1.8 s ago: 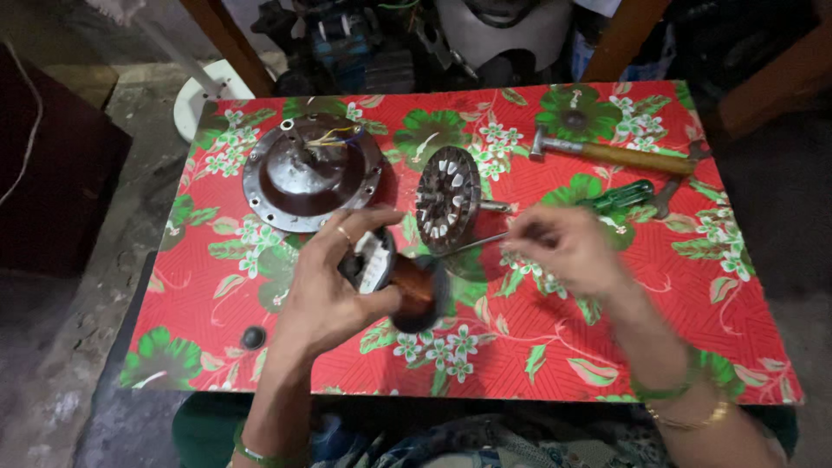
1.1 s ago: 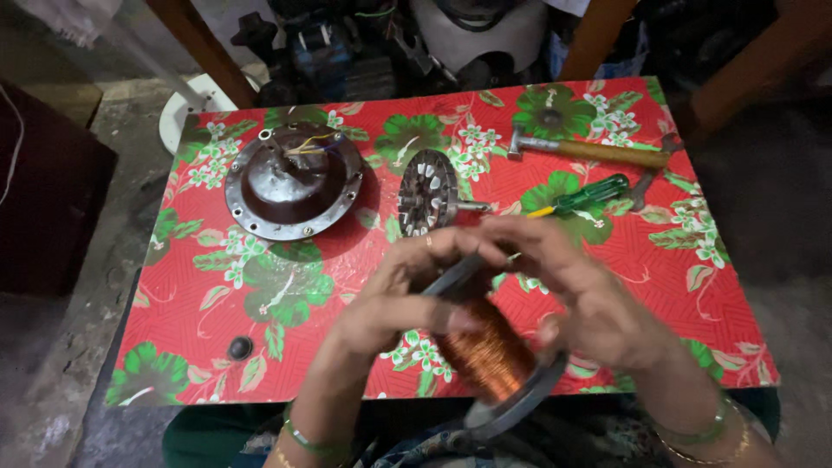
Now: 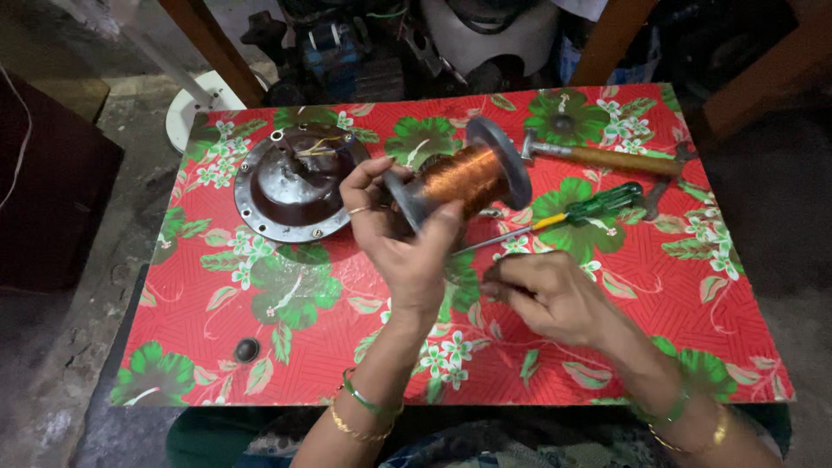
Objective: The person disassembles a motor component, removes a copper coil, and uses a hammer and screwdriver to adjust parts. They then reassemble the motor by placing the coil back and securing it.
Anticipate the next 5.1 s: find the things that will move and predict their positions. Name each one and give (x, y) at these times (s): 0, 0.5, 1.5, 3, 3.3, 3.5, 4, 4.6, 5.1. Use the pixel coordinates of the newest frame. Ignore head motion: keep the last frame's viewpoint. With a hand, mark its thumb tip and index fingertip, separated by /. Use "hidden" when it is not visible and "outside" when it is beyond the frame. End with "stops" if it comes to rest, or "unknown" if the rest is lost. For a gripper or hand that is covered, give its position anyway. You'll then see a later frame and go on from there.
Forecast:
copper wire spool: (460, 181) (505, 167) (518, 156) (505, 142) stops
slotted motor stator with shaft: (438, 161) (438, 161) (434, 186) (429, 179) stops
left hand: (452, 201)/(384, 158) (457, 143)/(476, 107) (452, 228)/(442, 139) (454, 222)/(427, 140) (460, 217)/(420, 138) (460, 217)/(418, 137) (461, 219)/(417, 138) (454, 218)/(423, 142) (453, 217)/(419, 139)
right hand: (500, 290)/(492, 281) (541, 169)/(526, 152) (550, 153)/(531, 146) (461, 202)/(457, 192) (463, 185)/(470, 190) (477, 159)/(482, 163) (515, 153)/(524, 159) (458, 186)/(459, 166) (473, 148)/(479, 153)

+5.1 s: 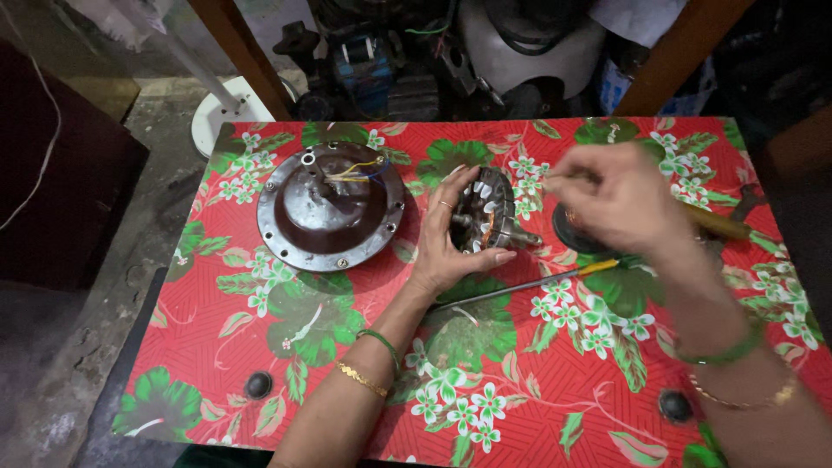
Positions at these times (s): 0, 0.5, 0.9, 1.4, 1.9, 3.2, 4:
right hand: (540, 187)/(546, 191) (561, 195)/(562, 147) (528, 238)/(533, 237) (564, 173)/(566, 171) (567, 193)/(567, 155) (576, 170)/(592, 169) (521, 239)/(527, 239)

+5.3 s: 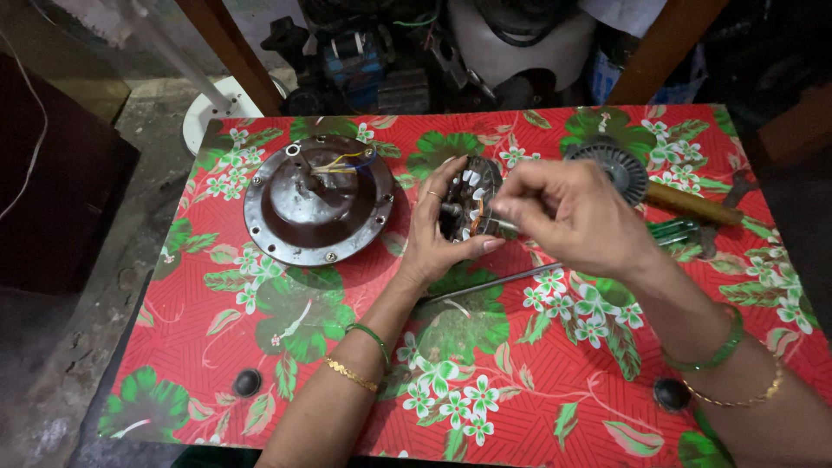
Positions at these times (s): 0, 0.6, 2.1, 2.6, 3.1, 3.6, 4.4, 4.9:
right hand: (505, 207)/(514, 215) (551, 172)/(553, 142) (526, 186)/(522, 154) (512, 201)/(516, 206) (572, 162)/(583, 142) (513, 224)/(517, 221) (570, 166)/(571, 130) (512, 218)/(522, 218)

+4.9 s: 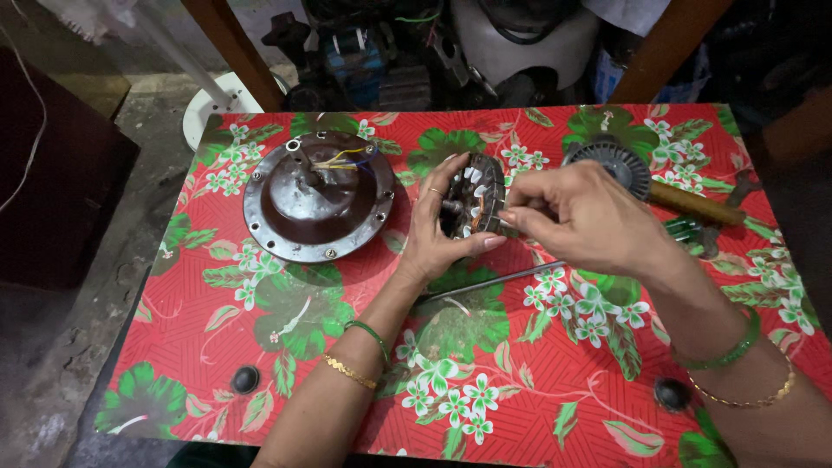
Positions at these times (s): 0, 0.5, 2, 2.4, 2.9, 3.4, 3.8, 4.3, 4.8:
right hand: (512, 216)/(523, 216) (589, 173)/(603, 160) (521, 195)/(519, 158) (503, 219)/(515, 220) (545, 158)/(559, 160) (547, 177)/(545, 136) (511, 222)/(526, 221) (569, 141)/(579, 142) (618, 246)/(613, 242)

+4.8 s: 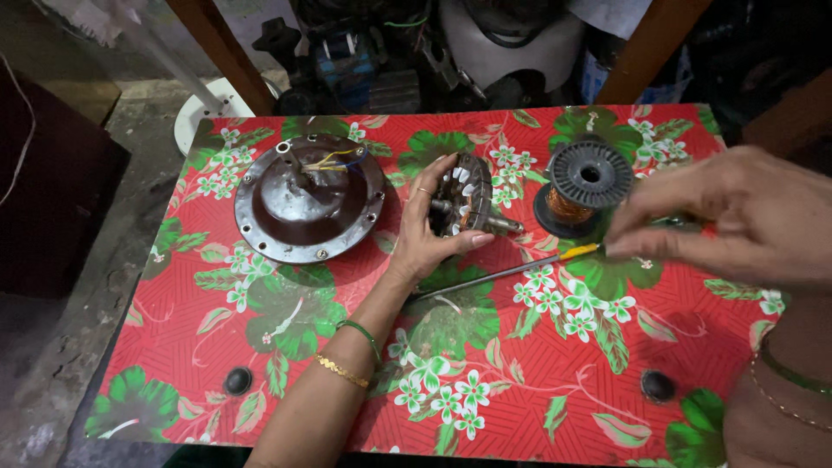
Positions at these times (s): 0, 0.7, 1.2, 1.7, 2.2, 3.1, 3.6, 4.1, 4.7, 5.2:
copper wire spool: (580, 191) (557, 189) (544, 195) (505, 240) (466, 250) (573, 264) (572, 221) (571, 245) (542, 198) (569, 234)
slotted motor stator with shaft: (462, 196) (484, 237) stops
left hand: (487, 241)/(452, 157) (518, 218)/(471, 136) (538, 247)/(497, 166) (496, 213)/(493, 128) (434, 212)/(480, 203) (516, 226)/(532, 198) (506, 218)/(489, 146) (496, 223)/(496, 146) (541, 209)/(537, 137) (557, 235)/(570, 163)
right hand: (602, 239)/(598, 236) (558, 178)/(580, 162) (533, 247)/(551, 239) (527, 277)/(575, 176) (642, 185)/(630, 196) (662, 201)/(586, 202) (561, 258)/(554, 231) (547, 269)/(533, 233) (598, 255)/(572, 240) (598, 178)/(590, 181)

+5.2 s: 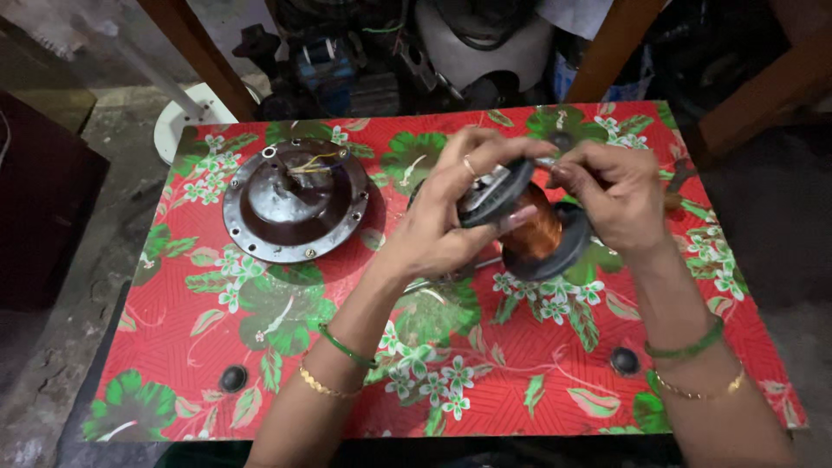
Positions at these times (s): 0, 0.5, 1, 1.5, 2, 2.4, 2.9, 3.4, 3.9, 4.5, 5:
copper wire spool: (525, 220) (514, 101) (470, 143) (450, 101) (445, 100) (464, 82) (486, 48) (427, 66) (456, 124) (465, 150) (465, 150)
wooden-handled hammer: (671, 202) (671, 202) (671, 202) (599, 178) (637, 143) (645, 155) (639, 179) (637, 190) (635, 194) (637, 195) (612, 212)
left hand: (520, 224)/(527, 157) (505, 93)/(456, 57) (521, 145)/(545, 107) (476, 143)/(471, 112) (473, 134)/(469, 105) (464, 102)/(473, 35) (436, 53)/(421, 32) (376, 50)/(435, 49) (481, 144)/(439, 79) (594, 242)/(558, 218) (544, 145)/(550, 153)
right hand: (559, 173)/(553, 176) (563, 174)/(548, 174) (556, 194)/(543, 189) (597, 195)/(608, 170) (662, 160)/(656, 152) (649, 167)/(659, 156) (597, 184)/(614, 151) (586, 187)/(593, 168) (589, 197)/(593, 179) (585, 200)/(592, 182) (603, 224)/(602, 203)

